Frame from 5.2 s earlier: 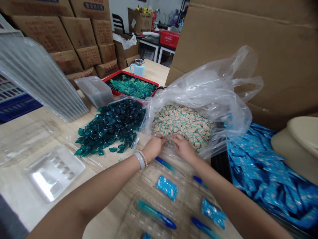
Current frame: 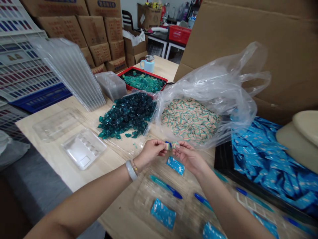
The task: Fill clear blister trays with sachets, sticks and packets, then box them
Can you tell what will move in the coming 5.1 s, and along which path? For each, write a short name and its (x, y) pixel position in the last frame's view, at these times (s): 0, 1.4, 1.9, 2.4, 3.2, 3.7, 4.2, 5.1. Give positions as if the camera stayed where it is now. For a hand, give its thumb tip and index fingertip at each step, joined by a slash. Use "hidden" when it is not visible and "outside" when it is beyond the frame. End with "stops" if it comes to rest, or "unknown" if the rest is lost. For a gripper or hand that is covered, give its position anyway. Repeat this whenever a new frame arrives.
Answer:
small stack of beige and green sachets: (169, 145) (169, 129) (170, 129) (161, 152) stops
right hand: (176, 147)/(178, 145) (171, 132)/(168, 128) (174, 132)/(171, 130) (162, 156)/(162, 156) (165, 155)/(162, 157) (163, 153)/(160, 153) (167, 159)/(163, 159) (175, 128)/(172, 128)

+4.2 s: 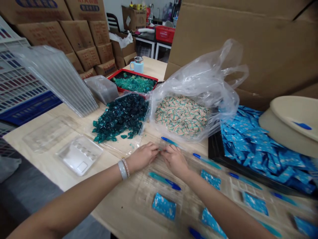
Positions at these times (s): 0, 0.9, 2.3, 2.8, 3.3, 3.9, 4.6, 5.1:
small stack of beige and green sachets: hidden hidden (172, 122) (171, 122) (170, 125) (168, 125) stops
left hand: (158, 156)/(160, 156) (160, 122)/(160, 123) (170, 123)/(171, 124) (168, 124)/(170, 127) (170, 125)/(171, 125) (165, 126)/(170, 128) unknown
right hand: (163, 155)/(160, 156) (169, 124)/(166, 125) (173, 120)/(175, 119) (173, 124)/(172, 122) (173, 127)/(172, 126) (170, 126)/(169, 127) (169, 129)/(167, 129) (170, 129)/(167, 128)

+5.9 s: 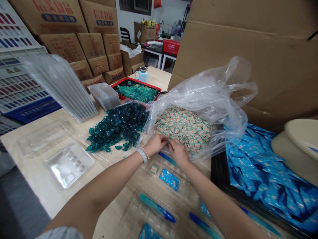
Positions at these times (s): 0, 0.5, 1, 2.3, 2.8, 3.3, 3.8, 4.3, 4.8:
small stack of beige and green sachets: (166, 141) (166, 141) (167, 140) (167, 139) (167, 141) (163, 137) (161, 136) (161, 139) (159, 134)
left hand: (165, 142)/(168, 143) (163, 141)/(165, 144) (165, 139)/(166, 139) (163, 141)/(168, 139) (166, 144)/(168, 144) (159, 140)/(162, 140) (159, 140)/(164, 134) (161, 140)/(165, 139) (156, 139)/(158, 139)
right hand: (170, 144)/(166, 141) (169, 143)/(166, 142) (170, 143)/(167, 143) (170, 142)/(168, 139) (170, 143)/(169, 144) (166, 140)/(164, 139) (165, 138)/(162, 139) (163, 142)/(162, 140) (162, 135)/(159, 132)

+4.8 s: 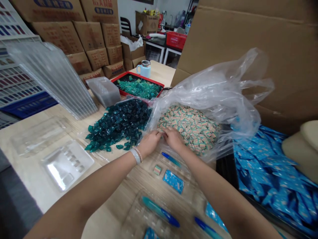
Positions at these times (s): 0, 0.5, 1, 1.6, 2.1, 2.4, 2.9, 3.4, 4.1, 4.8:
small stack of beige and green sachets: (162, 133) (161, 137) (161, 180) (139, 220) (140, 215) (139, 214) (140, 215) (137, 217) stops
left hand: (159, 139)/(162, 139) (161, 139)/(163, 138) (150, 199)/(157, 182) outside/(142, 216) outside/(136, 228) outside/(137, 231) outside/(138, 231) (187, 122)/(191, 129) (176, 147)/(175, 145) (178, 142)/(179, 142)
right hand: (165, 134)/(162, 131) (165, 141)/(160, 139) (163, 175)/(160, 172) (140, 229)/(134, 234) (141, 227)/(137, 225) (140, 223)/(139, 225) (172, 198)/(171, 200) (194, 120)/(192, 116) (180, 147)/(178, 145) (181, 144)/(182, 142)

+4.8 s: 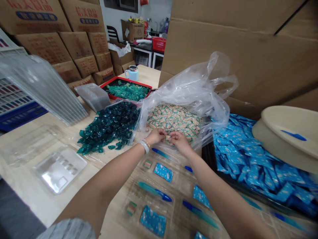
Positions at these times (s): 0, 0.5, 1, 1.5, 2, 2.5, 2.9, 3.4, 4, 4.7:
left hand: (166, 137)/(167, 137) (163, 139)/(166, 137) (163, 138)/(165, 138) (167, 137)/(167, 138) (164, 141)/(163, 140) (164, 141)/(163, 140) (166, 140)/(166, 139) (164, 142)/(166, 142) (163, 138)/(165, 139) (162, 141)/(164, 143)
right hand: (168, 138)/(169, 136) (167, 137)/(166, 137) (168, 137)/(166, 136) (169, 137)/(165, 134) (172, 139)/(170, 140) (173, 142)/(170, 145) (176, 143)/(171, 144) (168, 143)/(166, 142) stops

